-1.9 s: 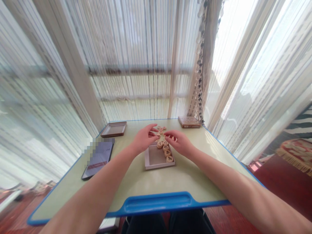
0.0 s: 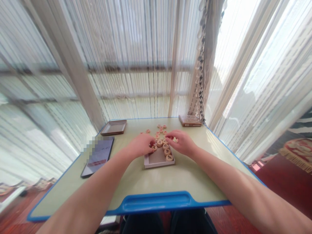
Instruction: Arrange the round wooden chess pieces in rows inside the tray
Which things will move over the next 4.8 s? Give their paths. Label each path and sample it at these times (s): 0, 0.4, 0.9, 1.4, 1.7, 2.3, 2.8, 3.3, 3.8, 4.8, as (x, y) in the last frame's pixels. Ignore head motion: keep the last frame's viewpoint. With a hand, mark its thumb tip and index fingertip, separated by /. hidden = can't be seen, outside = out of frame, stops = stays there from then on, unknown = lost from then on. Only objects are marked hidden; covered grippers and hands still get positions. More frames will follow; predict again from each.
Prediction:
round wooden chess piece with black character: (155, 147) (158, 149) (161, 149) stops
left hand: (154, 149)/(155, 147) (158, 151)/(156, 151) (161, 151)/(159, 151) (161, 151)/(159, 151) (158, 152)/(153, 151) (166, 154)/(153, 153) (166, 155)/(155, 153) (166, 154)/(155, 152) (163, 155)/(152, 152) (163, 151)/(153, 151)
right hand: (167, 138)/(165, 138) (167, 139)/(166, 142) (167, 138)/(166, 141) (168, 138)/(167, 141) (168, 139)/(166, 141) (168, 139)/(167, 141) (169, 138)/(168, 140) (170, 136)/(169, 139) (180, 135)/(179, 136) (181, 147)/(178, 143)

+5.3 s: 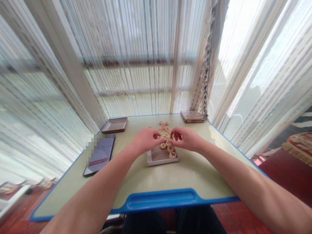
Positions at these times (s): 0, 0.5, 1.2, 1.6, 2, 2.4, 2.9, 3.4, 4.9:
round wooden chess piece with black character: (173, 137) (167, 135) (160, 140) (162, 144) stops
left hand: (166, 140)/(161, 140) (166, 139)/(166, 137) (161, 143)/(158, 142) (164, 147)/(159, 146) (164, 146)/(161, 145) (164, 145)/(163, 146) (160, 140)/(160, 142) (159, 131)/(158, 133) (158, 134)/(156, 131)
right hand: (171, 141)/(172, 138) (170, 139)/(166, 134) (181, 123)/(178, 122) (188, 118)/(183, 118) (183, 121)/(179, 123) (181, 123)/(178, 125) (183, 135)/(182, 135) (176, 132)/(179, 133) (174, 130)/(175, 127)

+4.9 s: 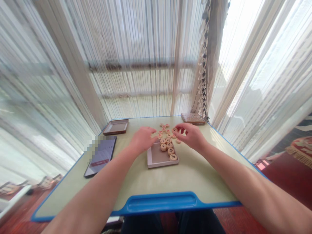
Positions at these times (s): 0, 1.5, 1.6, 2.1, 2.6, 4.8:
round wooden chess piece with black character: (175, 130) (160, 156) (161, 158) (164, 155) stops
left hand: (158, 136)/(157, 133) (157, 140)/(157, 143) (157, 139)/(157, 142) (156, 140)/(157, 143) (152, 136)/(156, 135) (159, 139)/(161, 142)
right hand: (174, 133)/(175, 130) (162, 161)/(161, 157) (162, 160)/(161, 158) (166, 157)/(166, 156) (167, 155)/(166, 153) (167, 146)/(173, 150)

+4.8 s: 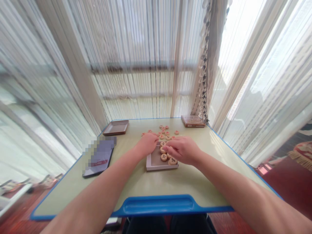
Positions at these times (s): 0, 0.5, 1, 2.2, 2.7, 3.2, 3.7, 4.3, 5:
round wooden chess piece with black character: hidden (155, 135) (165, 135) (166, 136) (167, 138) (164, 154) stops
left hand: (158, 140)/(160, 144) (154, 137)/(157, 135) (166, 136)/(164, 132) (167, 139)/(166, 135) (166, 140)/(165, 138) (157, 144)/(157, 147) (157, 152)/(154, 152) (158, 155)/(154, 156) (160, 159)/(156, 158)
right hand: (165, 148)/(171, 152) (165, 146)/(168, 148) (167, 137)/(166, 136) (167, 139)/(163, 135) (167, 140)/(164, 138) (166, 158)/(163, 153) (167, 158)/(164, 155) (167, 157)/(164, 157) (166, 154)/(164, 154)

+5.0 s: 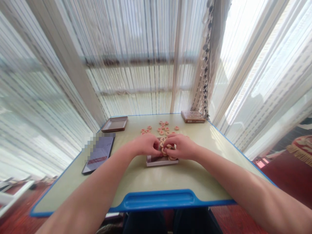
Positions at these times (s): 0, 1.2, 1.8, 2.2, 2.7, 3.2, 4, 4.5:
round wooden chess piece with black character: hidden (161, 122) (161, 122) (159, 122) (159, 151) (157, 159) stops
left hand: (161, 154)/(156, 153) (143, 127)/(148, 124) (145, 127)/(150, 125) (150, 123)/(154, 125) (150, 129)/(153, 130) (152, 157)/(152, 159) (154, 157)/(156, 161) (154, 161)/(155, 161)
right hand: (167, 150)/(164, 150) (164, 120)/(162, 119) (161, 122)/(161, 122) (160, 125)/(158, 123) (162, 155)/(158, 153) (161, 161)/(157, 159) (166, 161)/(158, 161) (166, 162)/(161, 163)

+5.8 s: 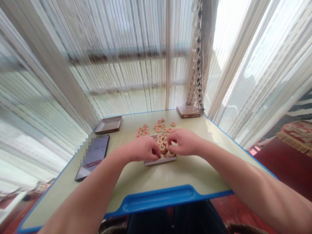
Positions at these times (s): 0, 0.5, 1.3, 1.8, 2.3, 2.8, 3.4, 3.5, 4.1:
left hand: (157, 158)/(160, 160) (162, 158)/(164, 159) (160, 157)/(160, 159) (157, 153)/(156, 157) (157, 153)/(158, 156) (156, 147)/(157, 150) (155, 145)/(155, 149) (155, 143)/(155, 147) (156, 142)/(157, 145)
right hand: (171, 146)/(172, 147) (172, 147)/(175, 147) (174, 155)/(173, 154) (173, 141)/(172, 143) (172, 141)/(171, 143) (172, 138)/(171, 140) (172, 139)/(171, 141) (172, 139)/(171, 141) (172, 130)/(166, 127)

